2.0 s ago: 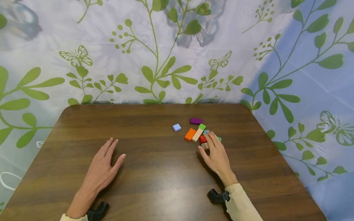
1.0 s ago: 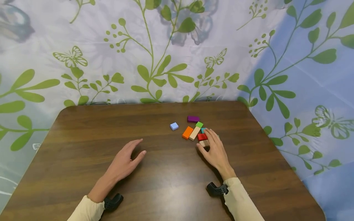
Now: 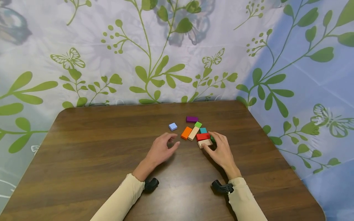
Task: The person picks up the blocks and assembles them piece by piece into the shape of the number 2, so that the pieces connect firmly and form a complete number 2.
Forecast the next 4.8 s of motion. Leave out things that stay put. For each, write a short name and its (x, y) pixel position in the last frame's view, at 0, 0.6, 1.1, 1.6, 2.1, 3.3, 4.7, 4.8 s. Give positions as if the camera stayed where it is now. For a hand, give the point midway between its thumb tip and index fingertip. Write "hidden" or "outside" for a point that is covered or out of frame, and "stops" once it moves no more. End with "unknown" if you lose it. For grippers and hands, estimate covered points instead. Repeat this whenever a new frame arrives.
long natural wood block: (194, 133) (194, 133) (194, 133) (194, 132) (194, 132) (199, 138) (186, 144) (184, 145)
left hand: (181, 140) (191, 136) (194, 138) (194, 138) (194, 137) (195, 140) (181, 145) (180, 146)
right hand: (209, 139) (206, 141) (205, 141) (204, 141) (204, 141) (207, 138) (195, 146) (194, 147)

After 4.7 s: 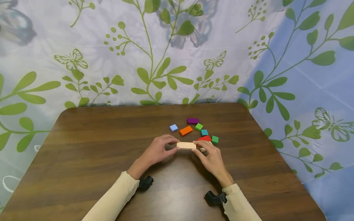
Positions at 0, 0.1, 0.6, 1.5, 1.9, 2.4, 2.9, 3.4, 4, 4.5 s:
long natural wood block: (186, 145) (185, 146) (177, 152) (166, 167) (162, 172) (162, 174) stops
left hand: (182, 147) (180, 148) (172, 155) (160, 170) (156, 174) (156, 177) stops
right hand: (195, 148) (194, 148) (187, 154) (175, 168) (172, 174) (171, 177) stops

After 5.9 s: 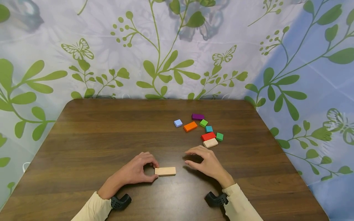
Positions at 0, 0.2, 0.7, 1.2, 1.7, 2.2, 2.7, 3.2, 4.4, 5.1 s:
short natural wood block: (210, 143) (210, 143) (210, 143) (210, 143) (209, 143) (209, 143) (209, 144) (208, 144) (206, 145) (201, 149)
right hand: (188, 159) (191, 157) (199, 151) (206, 146) (210, 144) (210, 144) (210, 146) (210, 146) (207, 146) (201, 151)

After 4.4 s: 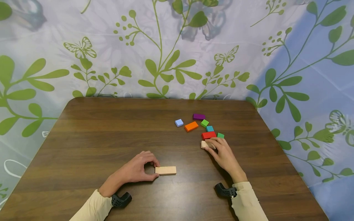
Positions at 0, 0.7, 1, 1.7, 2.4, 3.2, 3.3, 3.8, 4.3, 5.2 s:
short natural wood block: (207, 145) (202, 149) (199, 153) (190, 163) (186, 167) (184, 169) stops
right hand: (208, 146) (202, 151) (199, 154) (189, 164) (185, 169) (183, 172) stops

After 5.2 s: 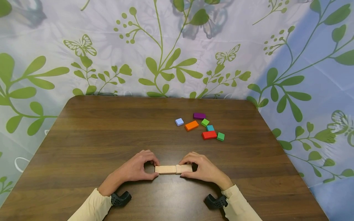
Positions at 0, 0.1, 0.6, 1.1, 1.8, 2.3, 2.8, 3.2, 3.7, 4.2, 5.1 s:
red rectangular block: (209, 135) (209, 135) (209, 135) (209, 135) (209, 135) (208, 135) (208, 135) (206, 136) (206, 136) (204, 136) (199, 137)
right hand: (182, 171) (182, 172) (183, 169) (189, 156) (207, 136) (211, 136) (213, 136) (210, 137) (210, 137) (210, 137) (205, 138)

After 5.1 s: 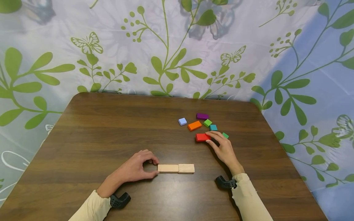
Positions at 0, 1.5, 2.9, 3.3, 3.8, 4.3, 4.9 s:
red rectangular block: (202, 138) (179, 146) (170, 155) stops
right hand: (209, 138) (185, 146) (176, 154) stops

